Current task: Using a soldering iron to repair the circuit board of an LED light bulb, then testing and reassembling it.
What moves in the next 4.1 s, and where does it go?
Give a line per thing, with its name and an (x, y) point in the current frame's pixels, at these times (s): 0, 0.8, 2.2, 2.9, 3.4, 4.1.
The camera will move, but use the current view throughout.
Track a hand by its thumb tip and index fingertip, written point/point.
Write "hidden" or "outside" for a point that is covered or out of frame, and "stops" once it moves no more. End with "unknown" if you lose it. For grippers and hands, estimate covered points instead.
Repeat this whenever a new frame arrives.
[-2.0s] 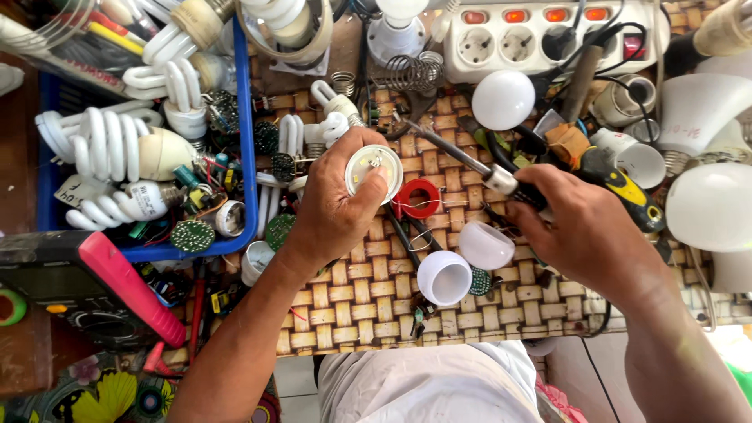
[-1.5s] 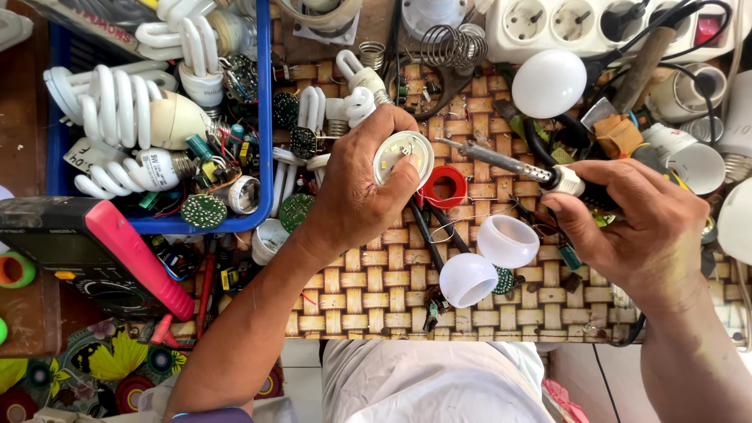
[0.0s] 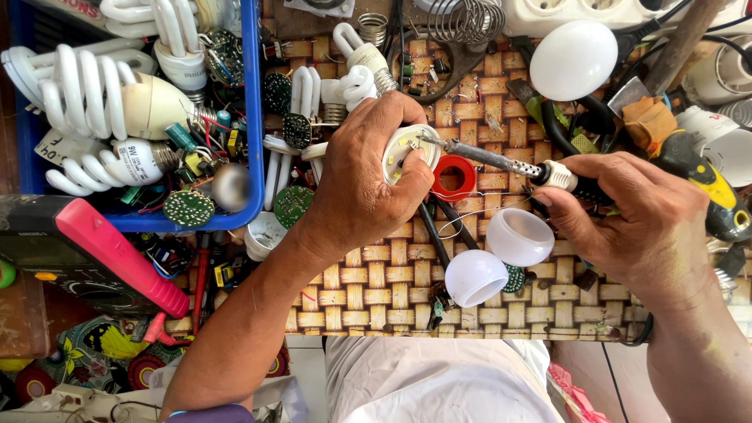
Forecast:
LED bulb body with circuit board: (411, 155) (409, 151) (413, 153) (412, 148) (415, 128) (426, 151)
soldering iron: (556, 176) (553, 179) (554, 187) (566, 147) (531, 130) (497, 143)
left hand: (417, 159)/(419, 134) (413, 156)/(418, 134) (418, 161)/(418, 132) (422, 160)/(427, 127) (449, 154)/(420, 84) (472, 190)/(418, 109)
right hand: (540, 195)/(570, 168) (535, 195)/(566, 169) (532, 196)/(569, 173) (580, 164)/(594, 137) (541, 150)/(561, 120) (485, 200)/(520, 97)

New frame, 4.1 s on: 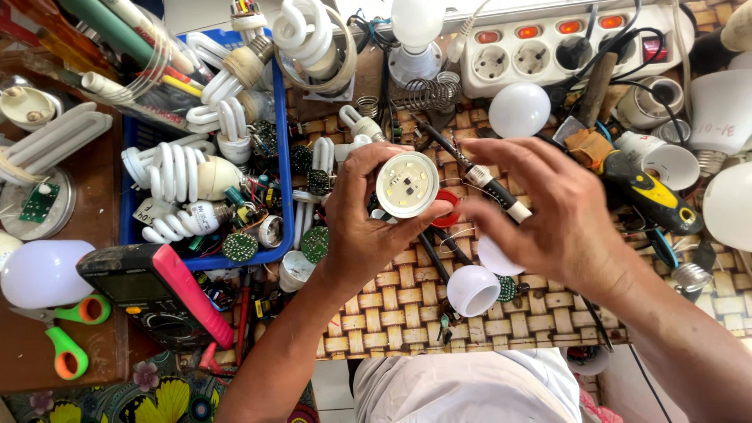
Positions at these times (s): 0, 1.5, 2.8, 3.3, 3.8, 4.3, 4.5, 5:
LED bulb body with circuit board: (408, 183) (697, 67) (548, 127) (444, 168) (401, 160) (416, 166) stops
soldering iron: (478, 176) (478, 176) (478, 176) (478, 176) (549, 176) (541, 192) stops
left hand: (444, 207)/(399, 157) (586, 206)/(582, 163) (520, 206)/(493, 122) (451, 188)/(442, 141) (425, 168)/(389, 134) (429, 154)/(416, 139) (434, 158)/(418, 141) (433, 161)/(420, 142)
right hand: (455, 213)/(467, 142) (658, 93)/(721, 57) (535, 172)/(560, 104) (486, 207)/(503, 179) (558, 208)/(568, 181) (540, 207)/(557, 190) stops

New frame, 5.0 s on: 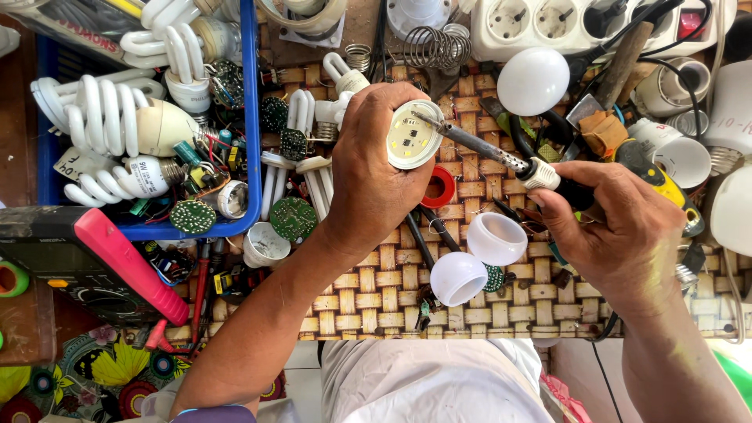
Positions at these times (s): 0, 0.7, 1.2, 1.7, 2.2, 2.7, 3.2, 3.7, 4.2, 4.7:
soldering iron: (538, 175) (541, 177) (539, 180) (539, 179) (537, 180) (536, 182) (538, 186) (543, 187) (536, 165) (514, 155)
left hand: (431, 129)/(420, 104) (429, 134)/(421, 103) (429, 135)/(420, 106) (430, 133)/(422, 105) (432, 133)/(421, 104) (436, 131)/(423, 102) (448, 137)/(423, 103) (447, 132)/(424, 102) (444, 146)/(407, 100) (434, 130)/(401, 93)
right hand: (540, 190)/(562, 173) (540, 188)/(562, 173) (537, 191)/(560, 176) (538, 193)/(559, 176) (536, 194)/(557, 175) (533, 195)/(559, 178) (534, 200)/(560, 180) (538, 201)/(563, 178) (535, 180)/(558, 162) (518, 176)/(536, 148)

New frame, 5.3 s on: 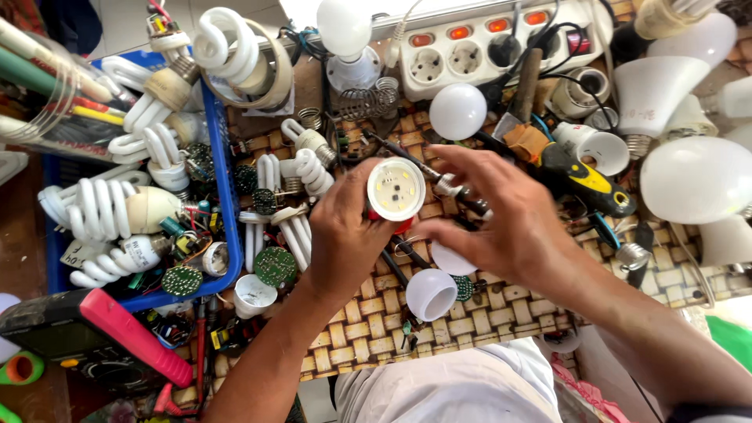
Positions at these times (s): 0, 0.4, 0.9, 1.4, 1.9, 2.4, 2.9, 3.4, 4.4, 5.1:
LED bulb body with circuit board: (396, 188) (532, 104) (632, 48) (624, 56) (630, 62) (638, 66) (622, 64) (622, 64) (622, 64) (651, 35)
white bulb diffuser dome: (458, 110) (458, 110) (458, 110) (458, 110) (458, 110) (458, 110) (458, 110) (458, 110) (409, 185) (386, 167)
left hand: (418, 210)/(378, 163) (428, 204)/(403, 165) (417, 192)/(404, 169) (415, 192)/(404, 169) (420, 193)/(411, 170) (415, 192)/(404, 171) (412, 188)/(401, 170) (409, 185)/(398, 167) (442, 216)/(404, 152) (420, 201)/(374, 134)
right hand: (416, 240)/(434, 146) (509, 138)/(548, 66) (593, 66)/(658, 22) (588, 79)/(636, 42) (652, 99)/(679, 99) (619, 92)/(621, 48) (629, 84)/(675, 26) (473, 144)/(499, 84) (642, 72)/(700, 16) (623, 49)/(668, 8)

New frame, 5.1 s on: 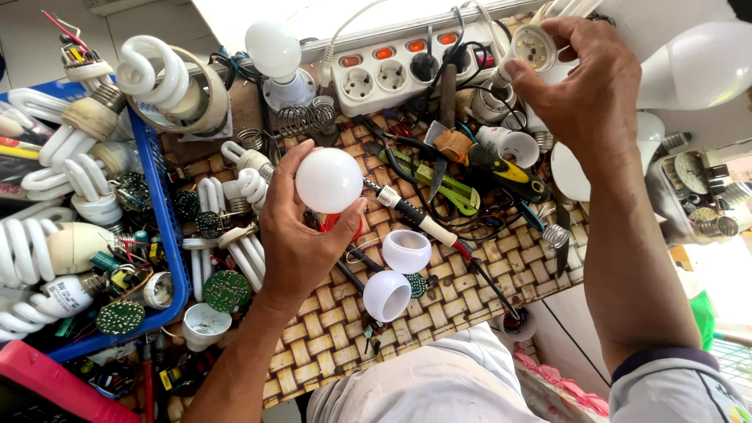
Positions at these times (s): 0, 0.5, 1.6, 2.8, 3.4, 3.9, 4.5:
LED bulb body with circuit board: (531, 49) (344, 215) (340, 195) (335, 199) (337, 207) (337, 209) (342, 210)
white bulb diffuser dome: (329, 180) (300, 170) (377, 162) (369, 177) (366, 192) (371, 198) (377, 196)
left hand: (362, 204)/(311, 147) (294, 190)/(286, 153) (347, 209)/(346, 168) (354, 214)/(334, 163) (357, 229)/(328, 182) (366, 230)/(329, 182) (367, 235)/(331, 181)
right hand: (514, 61)/(540, 28) (353, 255)/(342, 170) (383, 172)/(364, 125) (367, 202)/(345, 149) (358, 233)/(334, 164) (360, 241)/(335, 167) (363, 241)/(345, 167)

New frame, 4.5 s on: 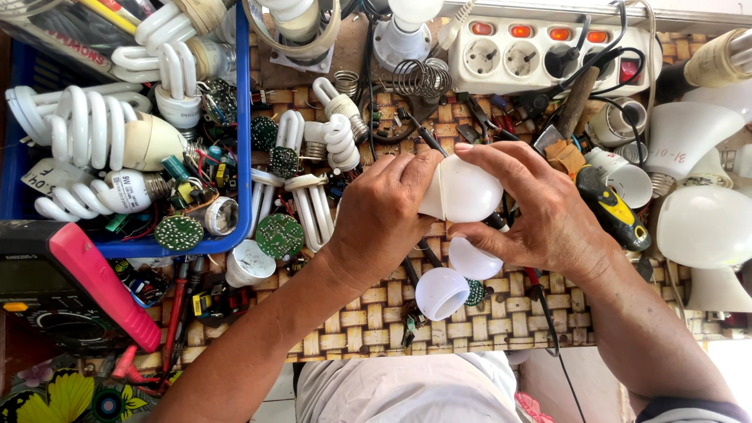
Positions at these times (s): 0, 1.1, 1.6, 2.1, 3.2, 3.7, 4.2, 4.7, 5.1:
LED bulb body with circuit board: (431, 192) (432, 207) (450, 193) (446, 184) (447, 179) (444, 184) stops
white bulb diffuser dome: (470, 188) (466, 205) (492, 187) (493, 176) (497, 168) (491, 174) (495, 175) (501, 179) (498, 180)
left hand: (444, 225)/(436, 158) (432, 221)/(431, 182) (470, 225)/(461, 152) (471, 221)/(457, 146) (469, 209)/(457, 141) (474, 216)/(457, 144) (477, 220)/(454, 153) (475, 223)/(456, 170) (468, 218)/(457, 178)
right hand: (456, 235)/(463, 148) (441, 260)/(455, 153) (503, 212)/(469, 149) (504, 200)/(477, 135) (510, 181)/(484, 126) (501, 196)/(478, 133) (506, 199)/(479, 130) (514, 200)/(483, 138) (509, 204)/(481, 139)

